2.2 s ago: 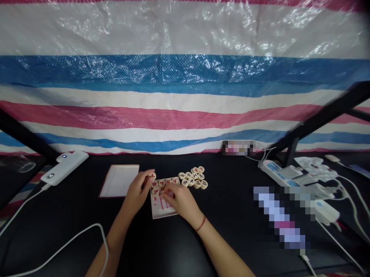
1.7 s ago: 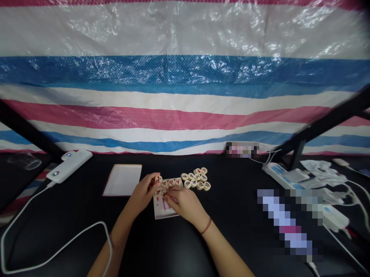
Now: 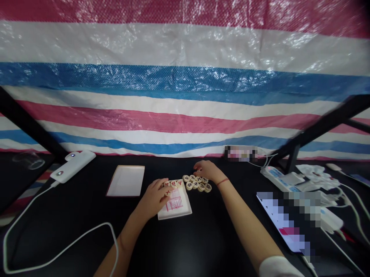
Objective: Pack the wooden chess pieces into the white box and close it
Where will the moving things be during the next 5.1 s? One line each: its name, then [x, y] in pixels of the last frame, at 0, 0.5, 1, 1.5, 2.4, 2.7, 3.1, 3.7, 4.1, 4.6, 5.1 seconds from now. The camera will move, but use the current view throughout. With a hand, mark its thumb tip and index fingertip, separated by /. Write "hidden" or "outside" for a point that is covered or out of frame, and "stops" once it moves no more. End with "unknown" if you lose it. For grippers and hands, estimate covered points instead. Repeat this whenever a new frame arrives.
wooden chess piece with red character: [198, 172] [195, 170] [178, 193] [178, 192] [174, 192] [175, 192] [172, 194] stops
wooden chess piece with red character: [205, 173] [205, 173] [205, 173] [205, 173] [205, 173] [204, 175] [210, 176] [209, 177] [200, 173] [182, 193] [181, 195]
left hand: [167, 195]/[173, 189] [166, 196]/[173, 191] [172, 199]/[174, 184] [173, 199]/[178, 195] [174, 196]/[175, 180] [178, 194]/[178, 180] [176, 195]/[177, 183] [178, 200]/[177, 184] [178, 202]/[177, 183] [177, 199]/[176, 183] [176, 199]/[176, 183]
right hand: [196, 173]/[194, 170] [193, 169]/[192, 167] [176, 196]/[174, 195] [185, 191]/[179, 188] [211, 179]/[200, 174] [218, 186]/[201, 175] [211, 180]/[207, 177] [209, 178]/[206, 174] [201, 176]/[200, 171] [182, 197]/[179, 189] [178, 200]/[178, 196]

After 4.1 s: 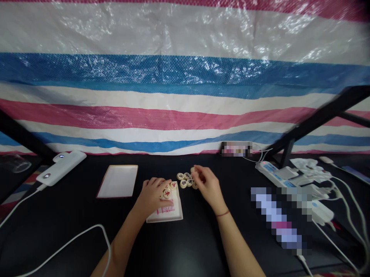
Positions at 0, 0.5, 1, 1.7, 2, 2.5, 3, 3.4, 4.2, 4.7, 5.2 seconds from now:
wooden chess piece with red character: [194, 171] [176, 191] [175, 194] [175, 191] stops
wooden chess piece with black character: [180, 176] [180, 176] [180, 176] [180, 176] [180, 176] [179, 176] [179, 176] [163, 190] [167, 192] [162, 196] [160, 199]
left hand: [172, 201]/[171, 182] [171, 198]/[170, 182] [170, 198]/[170, 182] [165, 196]/[167, 179] [166, 195]/[167, 178] [156, 197]/[162, 178] [156, 195]/[161, 176] [158, 199]/[161, 185] [154, 205]/[155, 206] stops
right hand: [195, 174]/[194, 168] [176, 196]/[172, 188] [171, 199]/[171, 195] [177, 195]/[174, 194] [178, 189]/[176, 187] [181, 179]/[176, 173] [179, 174]/[176, 175] [159, 193]/[158, 185] [168, 195]/[162, 193] [164, 200]/[157, 195] [163, 203]/[158, 200]

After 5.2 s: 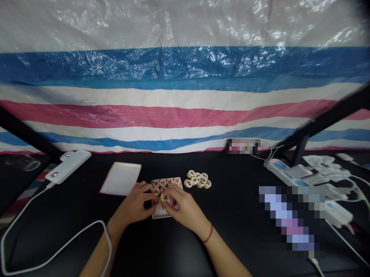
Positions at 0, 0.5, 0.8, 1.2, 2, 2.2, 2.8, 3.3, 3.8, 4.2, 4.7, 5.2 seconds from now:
white box: [168, 198] [168, 198] [168, 198] [168, 198] [168, 198] [169, 197] [170, 188] stops
wooden chess piece with black character: [164, 198] [158, 203] [158, 202] [157, 200] [156, 200] [156, 200] hidden hidden hidden hidden hidden hidden
wooden chess piece with black character: [191, 174] [191, 174] [191, 174] [191, 174] [191, 172] [190, 172] [179, 181] [176, 183] [174, 185] [167, 190] stops
left hand: [155, 202]/[156, 206] [152, 190]/[154, 190] [152, 189]/[154, 190] [152, 190]/[155, 190] [155, 191]/[157, 192] [163, 213]/[167, 191] [170, 202]/[169, 178] [165, 191]/[166, 185] [164, 193]/[167, 189] [158, 189]/[161, 188] [159, 189]/[162, 187] [164, 175]/[167, 173]
right hand: [166, 203]/[161, 199] [157, 209]/[156, 205] [161, 208]/[160, 204] [162, 205]/[160, 204] [191, 173]/[189, 171] [191, 172]/[189, 171] [180, 183]/[179, 175] [175, 185]/[174, 180] [173, 189]/[170, 184] [168, 194]/[167, 192] [182, 182]/[179, 180] [203, 182]/[199, 178]

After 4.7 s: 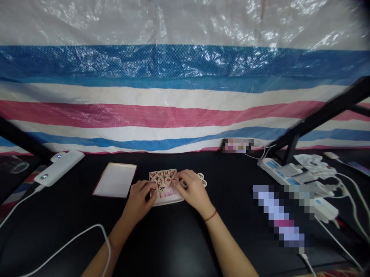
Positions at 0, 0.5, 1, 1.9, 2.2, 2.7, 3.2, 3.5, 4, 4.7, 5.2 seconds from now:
wooden chess piece with black character: [193, 173] [192, 171] [191, 169] [187, 170] [187, 170] [187, 170] [183, 175] [183, 175] [183, 172] [171, 182] [169, 189]
left hand: [155, 190]/[158, 188] [160, 176]/[163, 173] [157, 180]/[161, 178] [158, 181]/[162, 180] [157, 181]/[162, 180] [157, 181]/[161, 180] [158, 181]/[162, 181] [160, 182]/[163, 182] [160, 183]/[164, 183] [168, 188]/[172, 181] [158, 179]/[161, 176]
right hand: [177, 182]/[175, 181] [199, 182]/[194, 178] [196, 174]/[191, 169] [194, 174]/[193, 174] [192, 166]/[193, 166] [193, 170]/[185, 165] [190, 168]/[183, 168] [186, 170]/[180, 170] [184, 171]/[178, 172] [168, 186]/[168, 179] [168, 192]/[166, 187]

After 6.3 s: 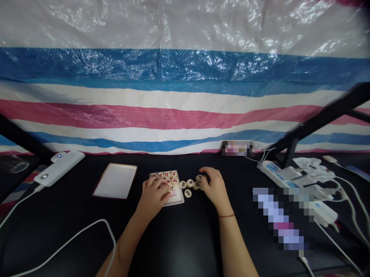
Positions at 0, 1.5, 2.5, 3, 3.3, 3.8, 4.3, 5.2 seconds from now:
wooden chess piece with black character: [199, 178] [177, 188] stops
wooden chess piece with black character: [188, 193] [188, 193] [188, 193] [189, 193] [189, 191] [185, 185] [167, 192] [151, 199]
left hand: [168, 192]/[170, 191] [162, 182]/[163, 177] [175, 191]/[177, 191] [172, 191]/[175, 185] [166, 186]/[168, 182] [163, 184]/[165, 181] [162, 193]/[167, 183] [147, 188]/[150, 180]
right hand: [204, 176]/[198, 172] [177, 192]/[173, 186] [192, 180]/[188, 180] [194, 198]/[184, 190] [194, 196]/[186, 190] [185, 186]/[179, 181] [163, 193]/[165, 184] [155, 208]/[156, 209]

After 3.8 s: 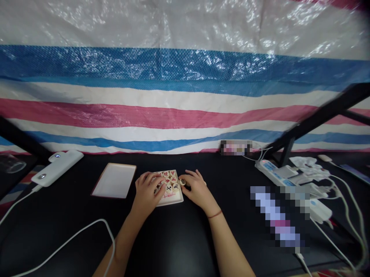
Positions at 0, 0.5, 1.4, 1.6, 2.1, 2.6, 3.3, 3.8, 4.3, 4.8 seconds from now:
wooden chess piece with black character: [184, 184] [168, 188] [155, 199] [154, 195] [154, 201] [155, 196] [156, 198] [155, 201] stops
wooden chess piece with black character: hidden [188, 182] [188, 182] [188, 182] [188, 182] [189, 180] [170, 188] [175, 186] [164, 198] [162, 201]
left hand: [162, 184]/[164, 180] [161, 192]/[166, 182] [146, 187]/[149, 180] [152, 197]/[157, 191] [156, 203]/[161, 199] [157, 195]/[162, 190] [163, 197]/[166, 189] [163, 204]/[167, 202] [160, 205]/[162, 194] [160, 203]/[162, 199]
right hand: [184, 185]/[178, 180] [163, 192]/[164, 183] [154, 207]/[155, 208] [161, 196]/[161, 201] [193, 181]/[190, 170] [191, 183]/[186, 176] [168, 194]/[169, 186] [173, 191]/[173, 183] [163, 203]/[163, 201] [188, 187]/[183, 184]

